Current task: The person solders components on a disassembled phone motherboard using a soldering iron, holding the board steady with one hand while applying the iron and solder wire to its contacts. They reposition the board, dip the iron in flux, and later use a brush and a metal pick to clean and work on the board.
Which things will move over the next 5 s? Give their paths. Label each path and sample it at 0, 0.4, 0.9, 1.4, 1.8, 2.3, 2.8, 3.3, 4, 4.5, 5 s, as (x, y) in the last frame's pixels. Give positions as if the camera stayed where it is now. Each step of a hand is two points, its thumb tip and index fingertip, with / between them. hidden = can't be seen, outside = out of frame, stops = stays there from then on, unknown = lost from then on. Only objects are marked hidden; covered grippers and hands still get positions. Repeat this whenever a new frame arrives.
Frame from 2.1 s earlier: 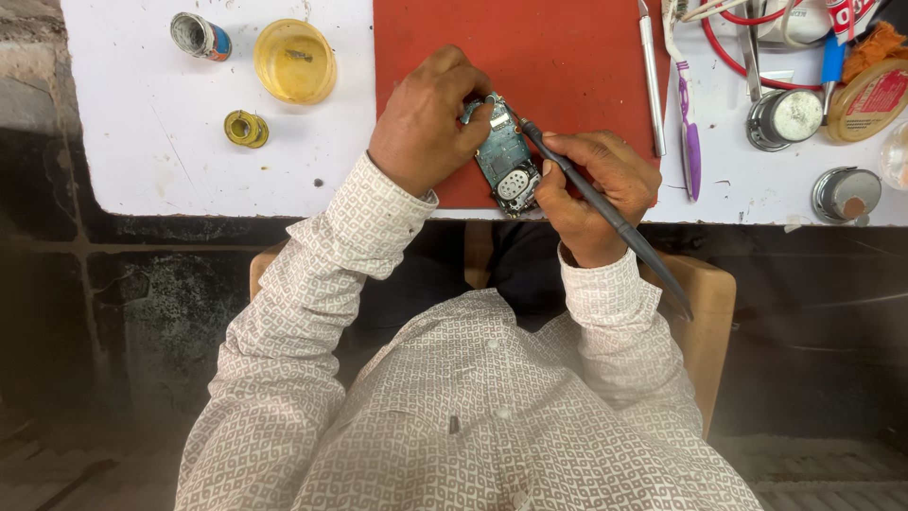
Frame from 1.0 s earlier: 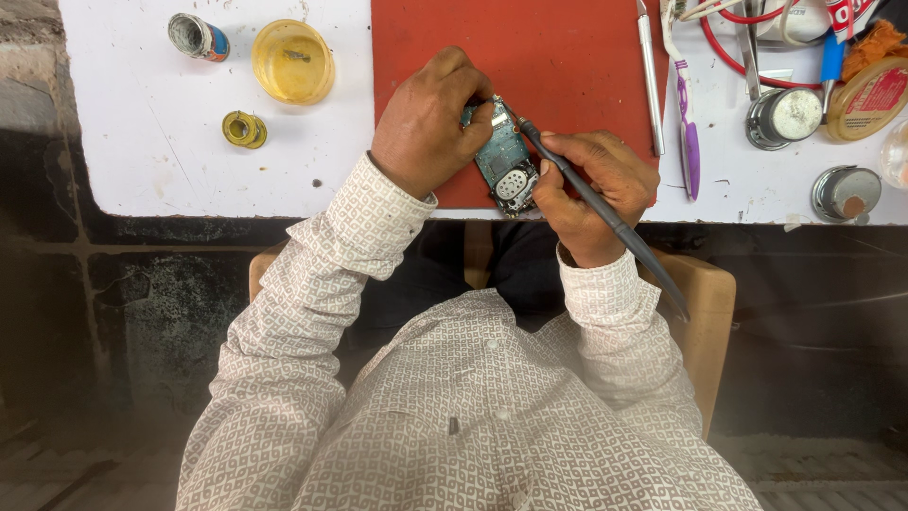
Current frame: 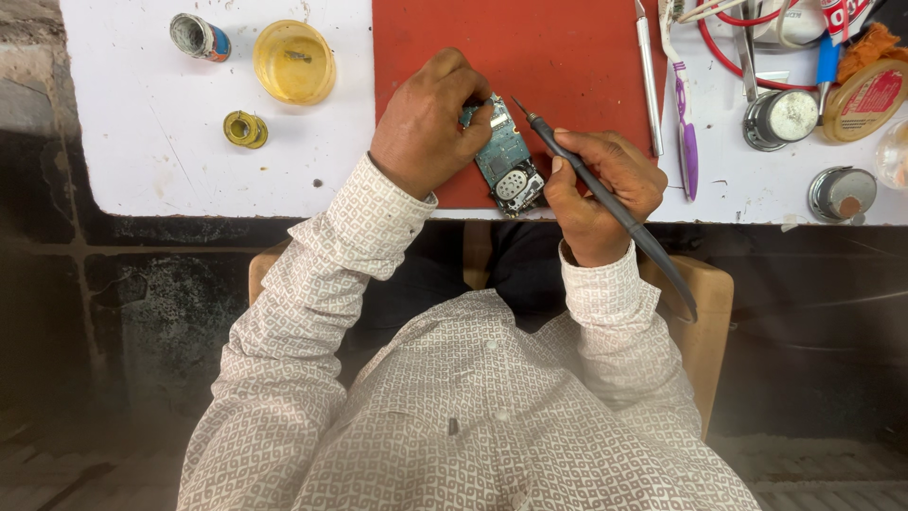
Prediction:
dark grey soldering iron: (587, 176) (610, 157) (646, 131) (657, 129) (645, 137) (606, 177) (632, 136) stops
yellow solder wire spool: (245, 129) (245, 129) (245, 129) (353, 128) (507, 141) (464, 134) (496, 135) (509, 137) stops
left hand: (486, 109)/(479, 101) (382, 108)/(371, 81) (217, 116)/(195, 81) (378, 145)/(347, 96) (518, 165)/(511, 109) (481, 154)/(468, 101) (515, 162)/(504, 99) (524, 161)/(519, 102) stops
right hand: (562, 155)/(564, 132) (594, 144)/(597, 126) (662, 128)/(644, 114) (678, 125)/(653, 111) (668, 133)/(643, 121) (588, 145)/(592, 132) (655, 129)/(628, 123) (652, 129)/(625, 124) (651, 132)/(625, 128) stops

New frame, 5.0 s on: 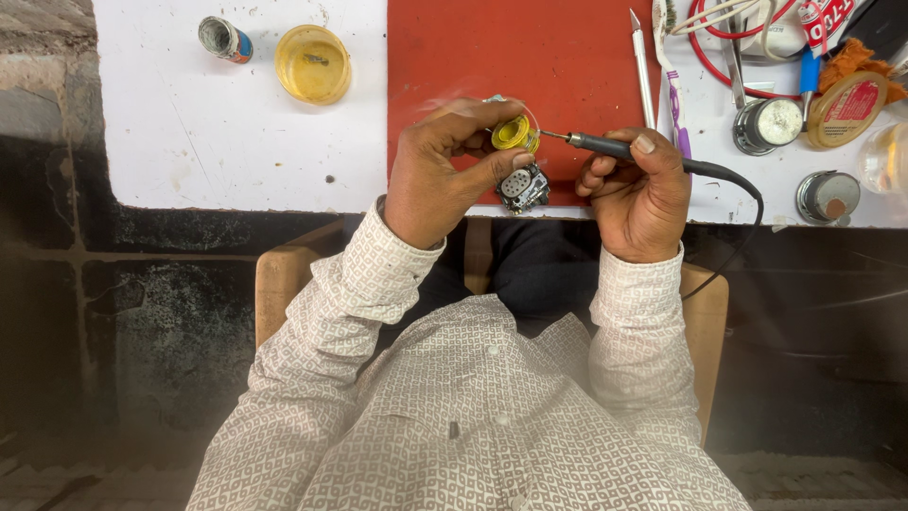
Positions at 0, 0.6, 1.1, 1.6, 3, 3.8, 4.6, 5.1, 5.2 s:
dark grey soldering iron: (626, 149) (621, 148) (619, 149) (618, 149) (589, 183) (583, 184) stops
yellow solder wire spool: (515, 135) (509, 136) (510, 137) (417, 107) (218, 99) stops
left hand: (526, 162)/(521, 111) (521, 163)/(516, 109) (523, 164)/(518, 109) (429, 127)/(408, 82) (493, 112)/(489, 105) stops
right hand: (646, 144)/(620, 138) (643, 141)/(617, 136) (641, 142)/(617, 137) (640, 142)/(614, 138) (560, 161)/(568, 143) (552, 164)/(558, 144) stops

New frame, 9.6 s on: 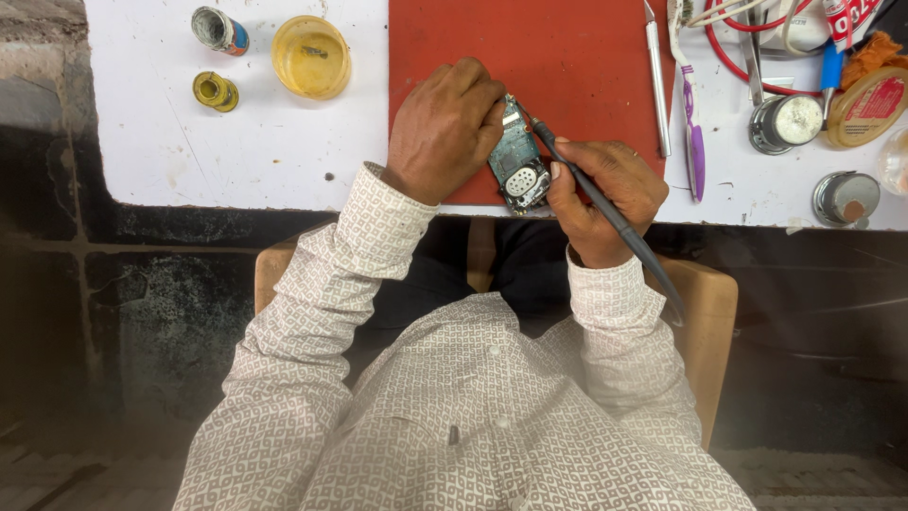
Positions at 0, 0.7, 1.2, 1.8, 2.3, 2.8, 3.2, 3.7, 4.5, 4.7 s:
right hand: (559, 161)/(565, 141) (558, 164)/(563, 143) (563, 156)/(571, 138) (567, 157)/(575, 136) (560, 157)/(569, 137) (561, 156)/(569, 137) (560, 159)/(568, 139) (560, 157)/(569, 138) (569, 155)/(574, 138) (571, 149)/(581, 126)

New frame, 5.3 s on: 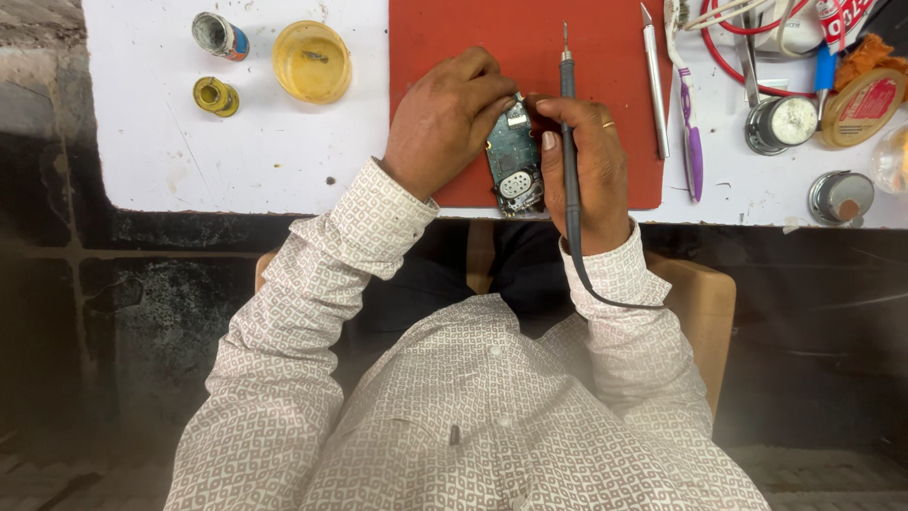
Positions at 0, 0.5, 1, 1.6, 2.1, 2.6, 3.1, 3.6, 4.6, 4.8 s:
dark grey soldering iron: (569, 139) (557, 141) (552, 143) (565, 141) (613, 166) (596, 181) stops
right hand: (545, 129)/(544, 106) (547, 135)/(533, 111) (539, 137)/(527, 119) (554, 132)/(544, 112) (594, 159)/(601, 133) (569, 155)/(578, 143) stops

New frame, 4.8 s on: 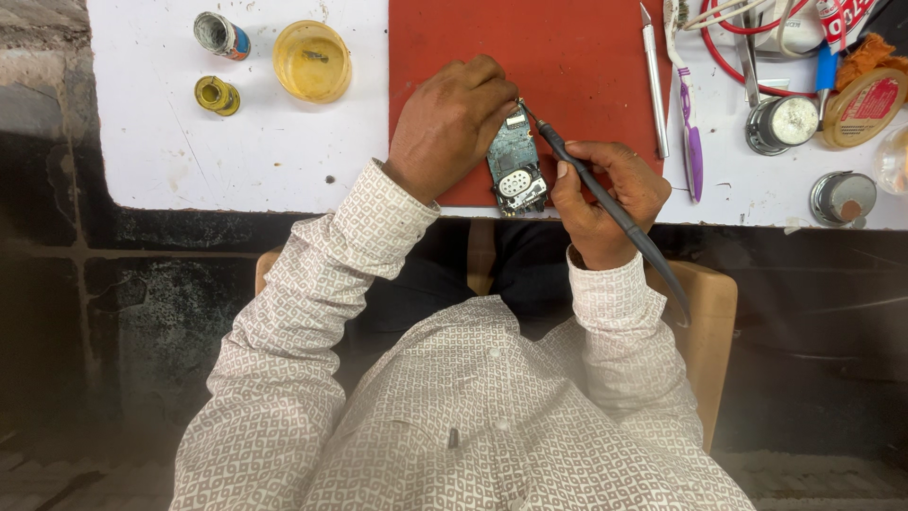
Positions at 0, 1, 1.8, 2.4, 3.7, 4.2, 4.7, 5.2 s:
dark grey soldering iron: (592, 183) (594, 183) (598, 181) (596, 181) (591, 184) (591, 184) (607, 180) (633, 162)
right hand: (567, 160)/(574, 147) (569, 159)/(575, 146) (572, 154)/(581, 144) (570, 156)/(580, 146) (568, 160)/(574, 146) (568, 159)/(576, 146) (580, 155)/(587, 144) (612, 140)/(614, 136)

